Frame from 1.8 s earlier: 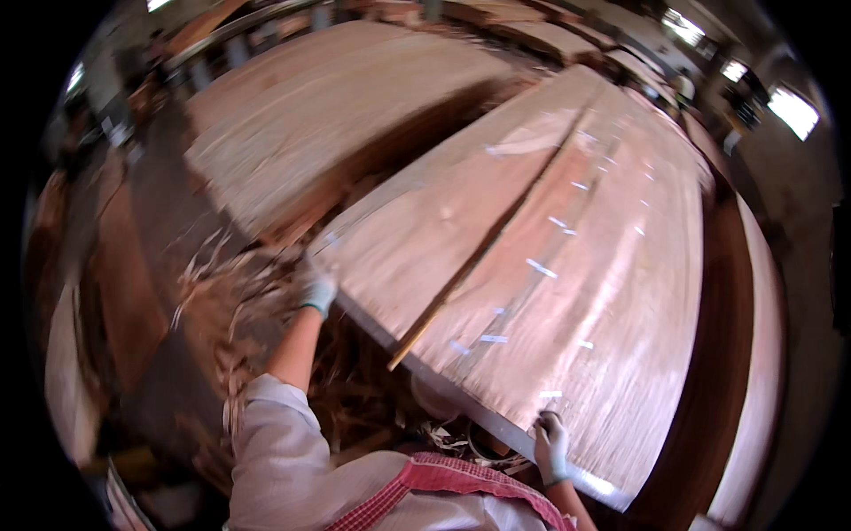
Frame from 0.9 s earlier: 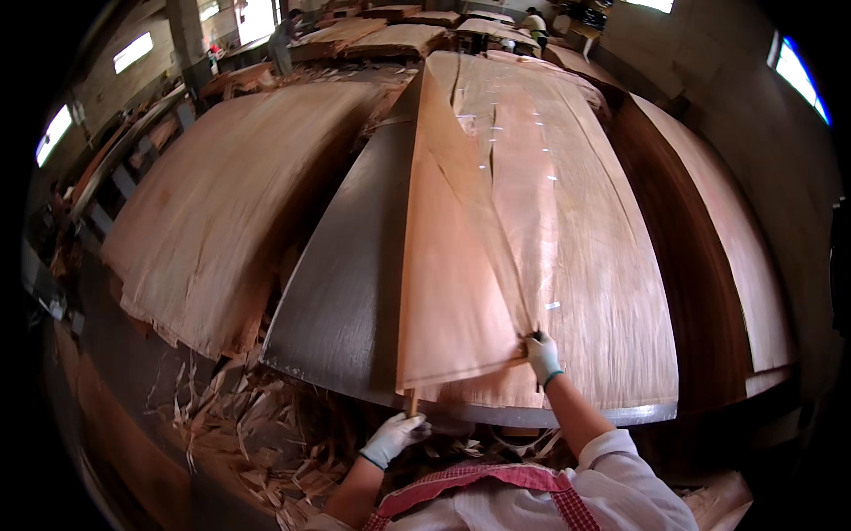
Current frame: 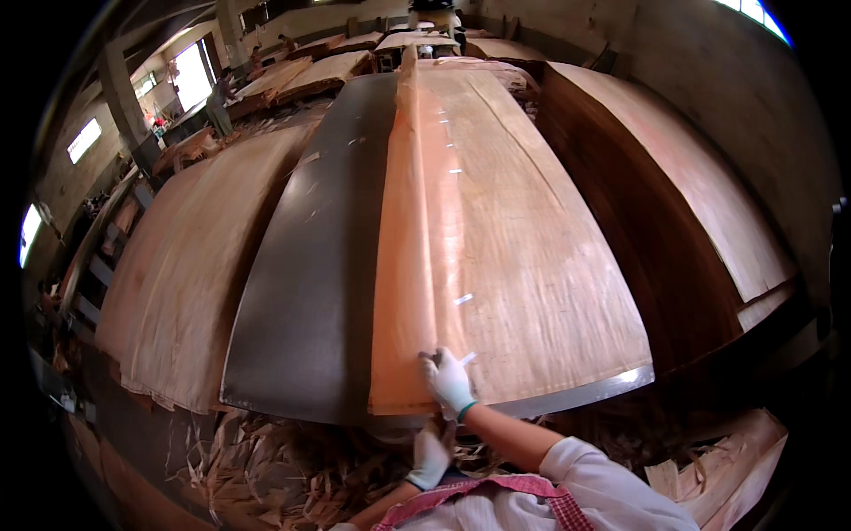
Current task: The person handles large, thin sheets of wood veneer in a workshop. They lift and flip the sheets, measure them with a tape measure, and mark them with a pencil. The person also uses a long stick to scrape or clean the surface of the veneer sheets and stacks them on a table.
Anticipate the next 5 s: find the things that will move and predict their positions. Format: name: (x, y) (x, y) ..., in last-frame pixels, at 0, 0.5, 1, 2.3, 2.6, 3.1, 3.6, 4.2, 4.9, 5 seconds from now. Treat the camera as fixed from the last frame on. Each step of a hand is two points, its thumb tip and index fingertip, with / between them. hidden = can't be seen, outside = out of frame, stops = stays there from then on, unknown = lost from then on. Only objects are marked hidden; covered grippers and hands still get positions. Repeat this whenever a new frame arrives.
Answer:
taped veneer sheet: (479, 212) (560, 218) (637, 187) (713, 203) (712, 208) (715, 210) (718, 216) (714, 210) (699, 230) (704, 231)
long bamboo stick: (581, 365) (672, 323) (770, 292) hidden hidden hidden hidden hidden hidden hidden
small dark knife: (436, 358) (690, 251) (765, 232) (794, 245) (791, 243) (787, 243) (787, 257) (783, 250) stops
wide pale veneer scrap: hidden (414, 280) (537, 191) (596, 195) (596, 195) (596, 195) (596, 195) (596, 195) hidden hidden
left hand: (445, 426)/(441, 422) (588, 398)/(583, 380) (627, 311)/(621, 304) (750, 265)/(742, 257) (733, 279)/(725, 276) (738, 278)/(734, 276) (741, 297)/(737, 293) (736, 283)/(732, 281) (732, 293)/(731, 296) (734, 292)/(732, 296)
right hand: (426, 361)/(433, 358) (682, 259)/(674, 260) (763, 236)/(757, 236) (791, 245)/(793, 248) (788, 243)/(790, 245) (785, 246)/(786, 245) (786, 258)/(788, 256) (782, 251)/(784, 251) stops

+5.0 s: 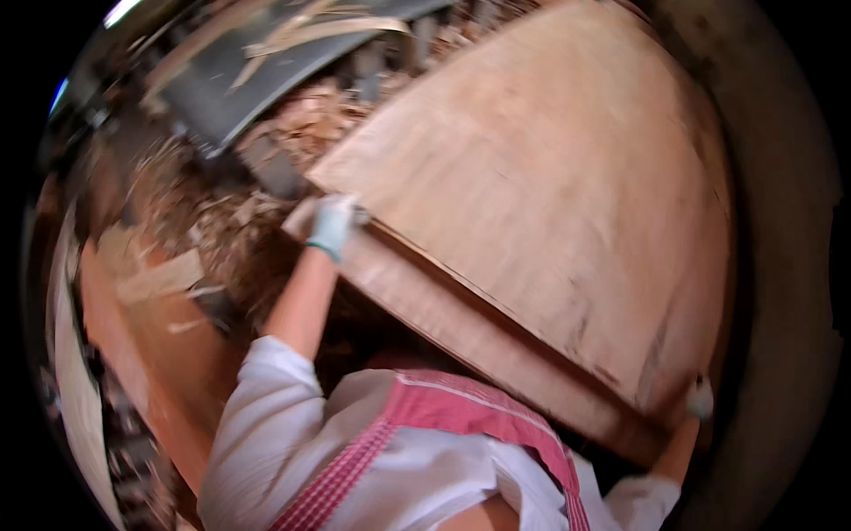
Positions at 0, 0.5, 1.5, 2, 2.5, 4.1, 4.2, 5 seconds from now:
taped veneer sheet: (558, 179) (588, 202) (632, 185) (640, 231) (595, 128) stops
long bamboo stick: hidden hidden hidden (743, 393) (728, 293) (314, 44) (316, 41) (231, 58)
small dark knife: (699, 381) (690, 379) (670, 481) (707, 475) (701, 402) (275, 135) (275, 132) hidden
left hand: (358, 190)/(361, 200) (341, 189)/(336, 200) (405, 237)/(394, 216) (402, 229)/(390, 208) (400, 235)/(389, 216) (200, 198)/(204, 200) (200, 194)/(204, 196) (162, 226)/(165, 226)
right hand: (695, 377)/(701, 377) (687, 378)/(688, 385) (668, 482)/(671, 488) (707, 472)/(707, 482) (697, 402)/(699, 407) (284, 114)/(282, 124) (282, 112)/(280, 122) (202, 115)/(207, 118)

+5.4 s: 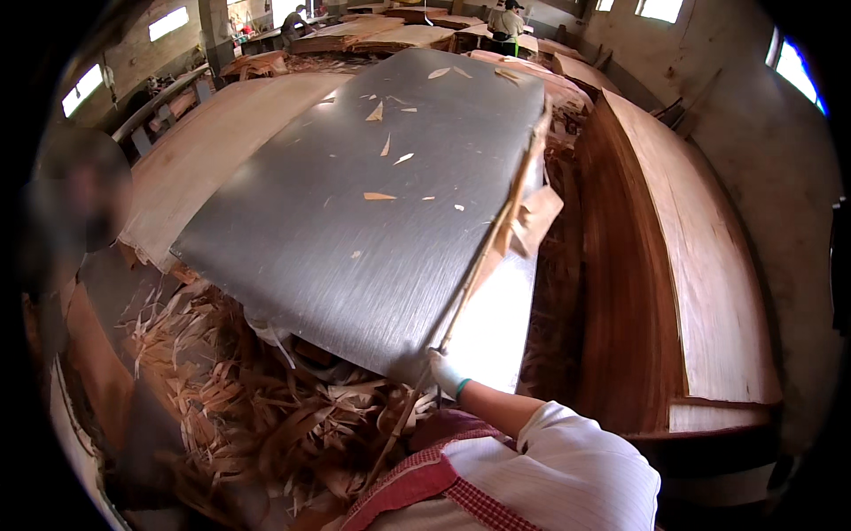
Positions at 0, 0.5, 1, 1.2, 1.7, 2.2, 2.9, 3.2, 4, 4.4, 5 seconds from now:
long bamboo stick: (479, 265) (432, 204) (287, 213) (217, 225) (157, 216) (127, 200) (120, 185) (127, 174) (155, 220) (160, 223) (151, 213)
small dark knife: hidden (392, 339) (321, 265) (245, 290) (151, 246) hidden hidden hidden (154, 280) (169, 274) (137, 253)
cracked veneer sheet with a hole: (219, 146) (219, 146) (219, 146) (219, 146) (219, 146) (219, 146) (219, 146) (219, 146) (219, 146) (172, 219) (157, 197)
left hand: (339, 505)/(337, 501) (307, 485)/(303, 481) (249, 415)/(253, 412) (191, 433)/(190, 422) (137, 355)/(140, 356) (106, 300)/(108, 306) (97, 261)/(99, 266) (104, 241)/(106, 247) (132, 258)/(132, 260) (136, 260)/(136, 262) (123, 250)/(121, 252)
right hand: (424, 354)/(420, 359) (390, 292)/(387, 298) (304, 232)/(306, 240) (231, 259)/(233, 270) (144, 236)/(146, 244) (52, 208)/(49, 213) (58, 207)/(61, 209) (65, 207)/(63, 211) (152, 278)/(156, 281) (167, 272)/(170, 275) (147, 240)/(146, 247)

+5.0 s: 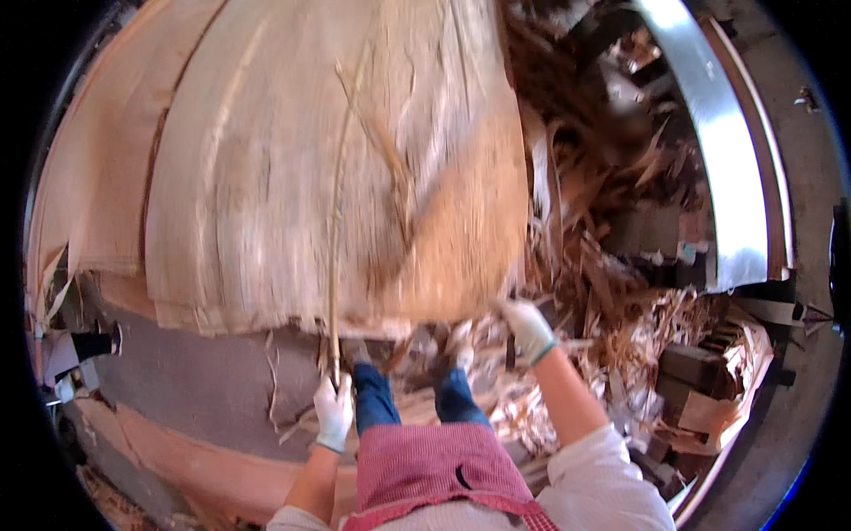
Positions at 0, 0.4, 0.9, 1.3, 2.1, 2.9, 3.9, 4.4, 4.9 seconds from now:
long bamboo stick: (334, 212) (331, 314) hidden hidden (326, 387) (666, 504) hidden hidden hidden
small dark knife: (511, 348) (287, 238) (280, 284) (300, 297) (312, 258) (715, 421) (800, 286) (790, 265) (757, 271)
cracked veneer sheet with a hole: (339, 159) (286, 106) (290, 119) (233, 157) (183, 176) (532, 162) (784, 180) (782, 191) (754, 164)
left hand: (346, 376)/(344, 384) (337, 329)/(333, 337) (376, 339)/(377, 335) (319, 332)/(318, 337) (267, 362)/(301, 357) (251, 394)/(256, 377) (713, 264)/(708, 257) (724, 279)/(720, 275) (700, 289)/(697, 286)
right hand: (492, 295)/(494, 313) (273, 253)/(282, 251) (282, 289)/(291, 287) (283, 297)/(296, 257) (287, 264)/(289, 257) (699, 421)/(696, 416) (796, 282)/(796, 286) (788, 263)/(787, 263) (756, 268)/(756, 270)

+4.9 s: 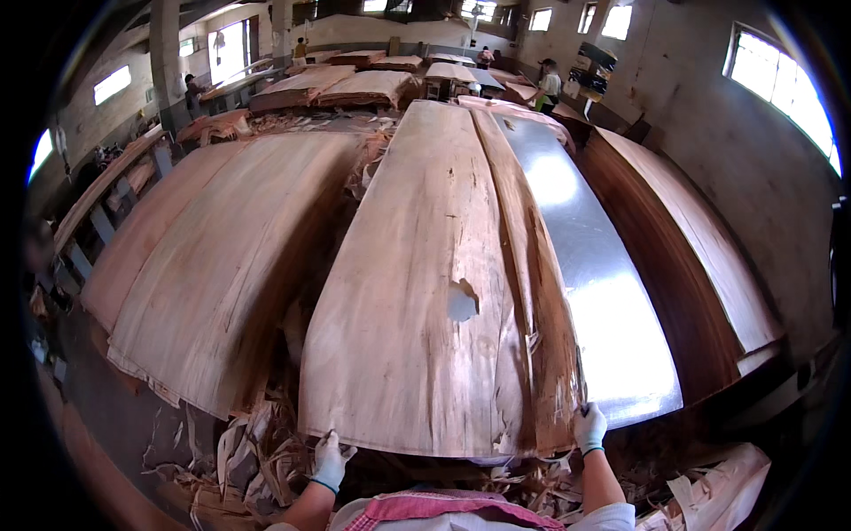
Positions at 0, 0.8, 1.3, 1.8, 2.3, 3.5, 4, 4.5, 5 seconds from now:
long bamboo stick: hidden (589, 438) (606, 433) (623, 421) (670, 428) (434, 317) (451, 326) (453, 314) (466, 296)
small dark knife: (584, 410) (587, 466) (607, 461) (621, 440) hidden hidden hidden hidden hidden
cracked veneer sheet with a hole: (445, 265) (493, 280) (508, 276) (521, 273) (558, 285) (534, 301) (509, 282) (504, 289) (506, 276)
left hand: (334, 430)/(337, 428) (369, 414)/(345, 407) (413, 421)/(388, 401) (412, 419)/(388, 401) (407, 419)/(383, 401) (384, 404)/(386, 413) (381, 421)/(395, 431) (392, 419)/(392, 420) (387, 419)/(389, 419)
right hand: (579, 406)/(585, 408) (585, 465)/(593, 465) (605, 460)/(609, 462) (620, 441)/(625, 443) (670, 464)/(676, 463) (583, 423)/(577, 426) (605, 398)/(601, 404) (595, 413)/(593, 419) (586, 414)/(588, 418)

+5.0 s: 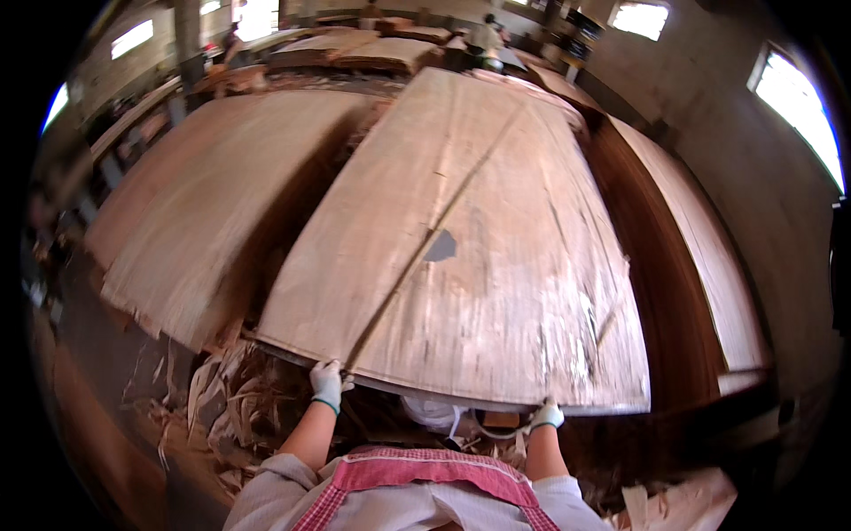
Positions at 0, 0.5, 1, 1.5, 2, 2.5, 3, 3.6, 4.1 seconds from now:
long bamboo stick: (425, 250) (403, 256) (386, 284) (373, 345) (304, 459) (165, 500) (113, 502) hidden (140, 508)
small dark knife: hidden hidden hidden (419, 393) (298, 502) outside (138, 530) (132, 499) (163, 479)
cracked veneer sheet with a hole: (465, 232) (496, 275) (412, 254) (412, 254) (412, 254) (412, 254) (412, 254) (412, 254) hidden
narrow reddish veneer sheet: (106, 463) (106, 463) (106, 463) (106, 463) (106, 463) (106, 463) (106, 463) (106, 463) (136, 492)
left hand: (332, 360)/(334, 362) (318, 358)/(322, 361) (344, 384)/(345, 396) (347, 446)/(341, 445) outside outside outside unknown
right hand: (542, 396)/(543, 399) (542, 397)/(537, 400) (538, 404)/(533, 408) (406, 377)/(397, 381) (309, 392)/(307, 378) outside unknown

